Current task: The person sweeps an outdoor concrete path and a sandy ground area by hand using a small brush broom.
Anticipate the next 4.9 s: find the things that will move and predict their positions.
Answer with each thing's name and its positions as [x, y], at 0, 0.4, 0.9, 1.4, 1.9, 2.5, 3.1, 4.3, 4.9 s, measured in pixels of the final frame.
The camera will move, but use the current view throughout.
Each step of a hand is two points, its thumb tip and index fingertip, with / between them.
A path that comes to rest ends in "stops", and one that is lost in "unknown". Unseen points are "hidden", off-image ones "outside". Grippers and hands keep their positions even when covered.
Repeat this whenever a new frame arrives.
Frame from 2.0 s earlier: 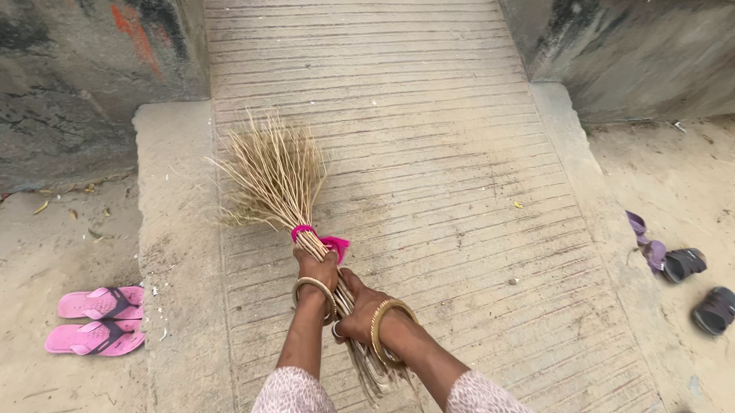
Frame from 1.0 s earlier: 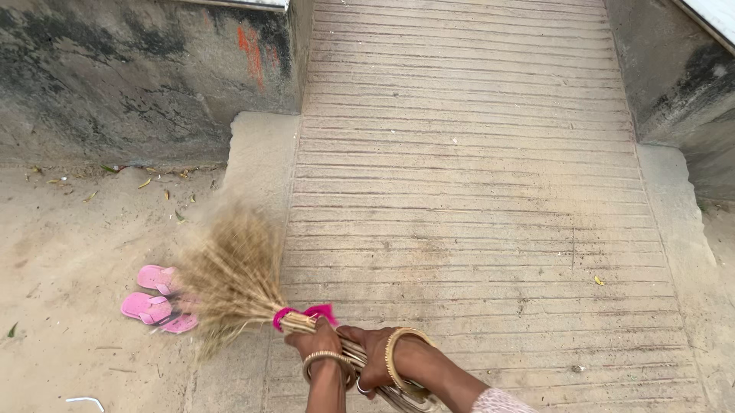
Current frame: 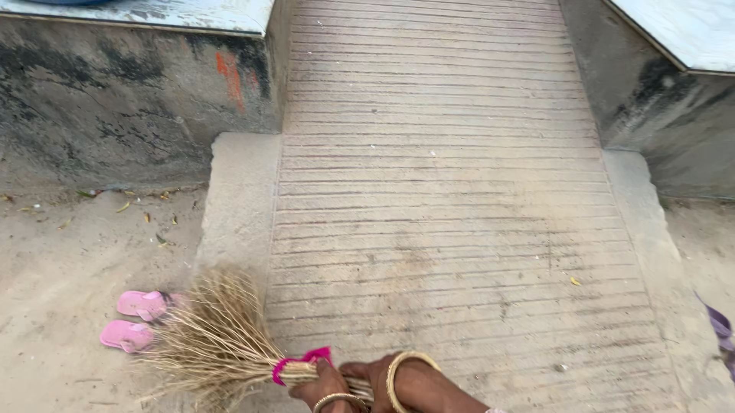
straw hand broom with pink tie: [276, 367] [325, 319] [271, 405] outside [300, 368] [291, 363] [258, 410] [286, 399] [328, 392]
left hand: [322, 355]/[301, 376] [357, 330]/[328, 333] [321, 407]/[285, 410] outside [332, 378]/[304, 373] [330, 378]/[288, 366] outside outside/[277, 391] outside/[315, 384]
right hand: outside/[337, 357] outside/[376, 355] outside outside outside outside outside outside outside

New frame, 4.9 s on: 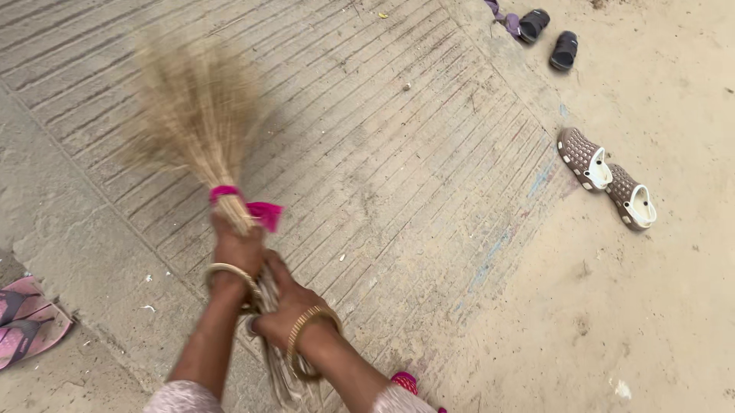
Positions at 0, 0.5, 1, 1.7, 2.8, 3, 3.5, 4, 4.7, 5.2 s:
straw hand broom with pink tie: [223, 192] [337, 237] [310, 229] [353, 207] [410, 196] [351, 170] [424, 188] [395, 169] [411, 158] [413, 102]
left hand: [260, 228]/[220, 215] [340, 281]/[308, 247] [325, 260]/[291, 239] [360, 234]/[332, 213] [406, 242]/[380, 206] [366, 204]/[334, 183] [417, 231]/[395, 198] [394, 208]/[373, 179] [409, 196]/[388, 170] [415, 154]/[388, 127]
right hand: [257, 333]/[277, 250] [297, 356]/[340, 298] [297, 340]/[328, 290] [340, 296]/[365, 261] [383, 299]/[415, 258] [368, 280]/[391, 228] [385, 275]/[414, 231] [374, 243]/[397, 221] [386, 222]/[406, 198] [408, 199]/[432, 171]

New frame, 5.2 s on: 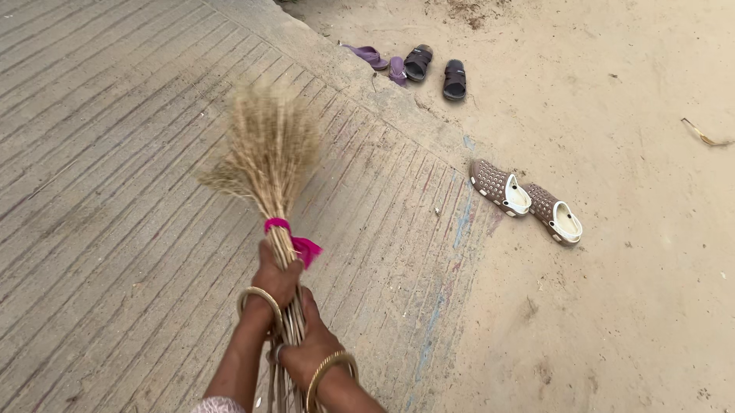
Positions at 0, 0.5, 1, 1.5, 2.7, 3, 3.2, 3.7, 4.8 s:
straw hand broom with pink tie: [276, 223] [360, 271] [353, 249] [330, 186] [414, 242] [363, 184] [395, 221] [376, 190] [437, 178]
left hand: [298, 274]/[266, 246] [360, 320]/[338, 283] [363, 283]/[339, 262] [352, 228]/[314, 209] [409, 289]/[389, 263] [378, 231]/[350, 214] [404, 267]/[376, 244] [393, 231]/[365, 221] [436, 220]/[413, 203]
right hand: [282, 361]/[314, 299] [312, 348]/[349, 311] [333, 332]/[363, 296] [327, 285]/[348, 246] [378, 317]/[405, 301] [365, 275]/[387, 242] [383, 287]/[403, 277] [383, 273]/[399, 240] [420, 232]/[441, 224]

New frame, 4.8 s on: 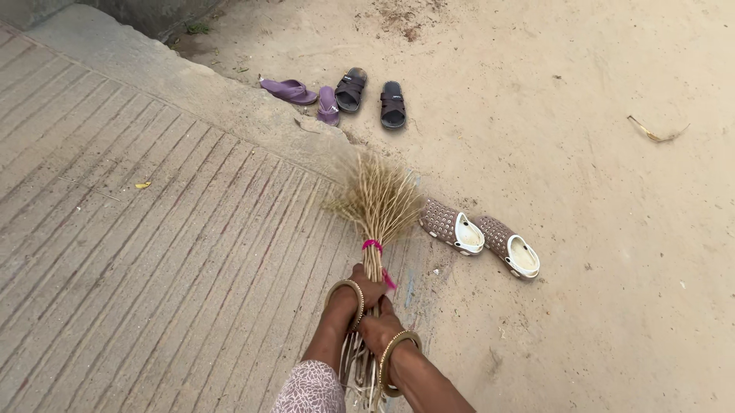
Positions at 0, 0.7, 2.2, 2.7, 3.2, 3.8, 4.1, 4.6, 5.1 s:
straw hand broom with pink tie: [372, 244] [369, 223] [311, 189] [307, 206] [239, 222] [239, 207] [343, 220] [269, 216] [240, 210]
left hand: [376, 295]/[353, 271] [374, 274]/[353, 254] [337, 230]/[307, 220] [330, 246]/[299, 234] [281, 252]/[252, 252] [277, 231]/[246, 233] [360, 265]/[335, 244] [303, 255]/[275, 250] [281, 250]/[250, 243]
right hand: [353, 325]/[383, 299] [349, 297]/[378, 275] [339, 280]/[352, 243] [322, 283]/[326, 252] [289, 301]/[293, 262] [283, 278]/[289, 244] [335, 282]/[355, 263] [295, 295]/[302, 257] [278, 302]/[291, 252]

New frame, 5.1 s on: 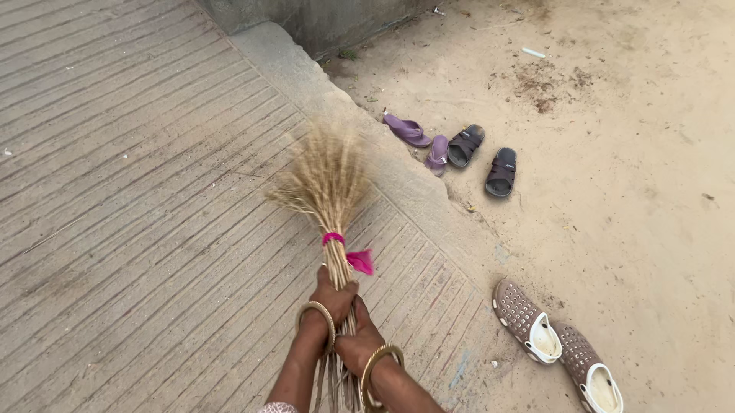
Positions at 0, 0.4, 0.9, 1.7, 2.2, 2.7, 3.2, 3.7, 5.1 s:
straw hand broom with pink tie: [333, 237] [410, 283] [346, 243] [321, 261] [291, 284] [265, 300] outside outside outside
left hand: [355, 288]/[329, 268] [417, 322]/[394, 302] [364, 286]/[341, 269] [358, 293]/[321, 289] [330, 313]/[295, 312] [315, 341]/[279, 334] outside outside outside
right hand: [336, 338]/[362, 292] [388, 349]/[407, 330] [341, 328]/[367, 296] [366, 361]/[378, 308] [331, 374]/[339, 317] outside/[326, 333] outside outside outside

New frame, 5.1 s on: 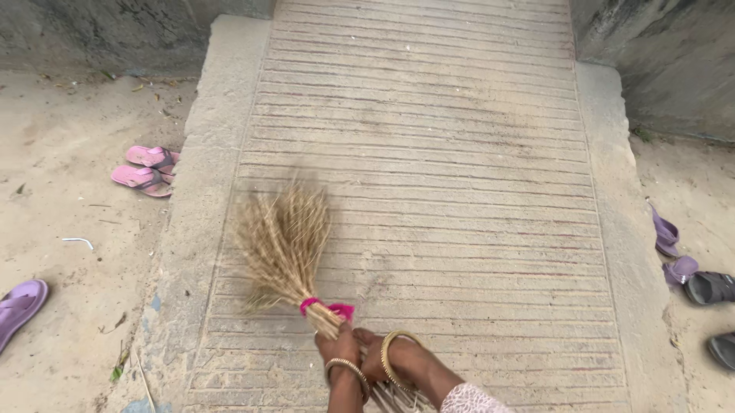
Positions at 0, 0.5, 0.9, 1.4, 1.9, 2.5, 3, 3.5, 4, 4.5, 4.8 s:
straw hand broom with pink tie: [308, 303] [325, 243] [239, 282] [257, 270] [275, 197] [252, 177] [231, 310] [262, 301] [254, 324] outside [281, 331]
left hand: [344, 323]/[336, 325] [357, 275]/[337, 270] [290, 297]/[262, 313] [298, 282]/[284, 295] [308, 222]/[292, 222] [290, 204]/[262, 204] [268, 298]/[248, 316] [305, 313]/[287, 324] [308, 357]/[276, 351] outside [312, 378]/[286, 360]
right hand: [363, 385]/[363, 329] [352, 327]/[372, 277] [334, 363]/[310, 304] [306, 339]/[306, 285] [293, 267]/[320, 230] [269, 257]/[293, 206] [301, 354]/[289, 309] [303, 376]/[312, 325] outside/[320, 358] outside outside/[328, 386]

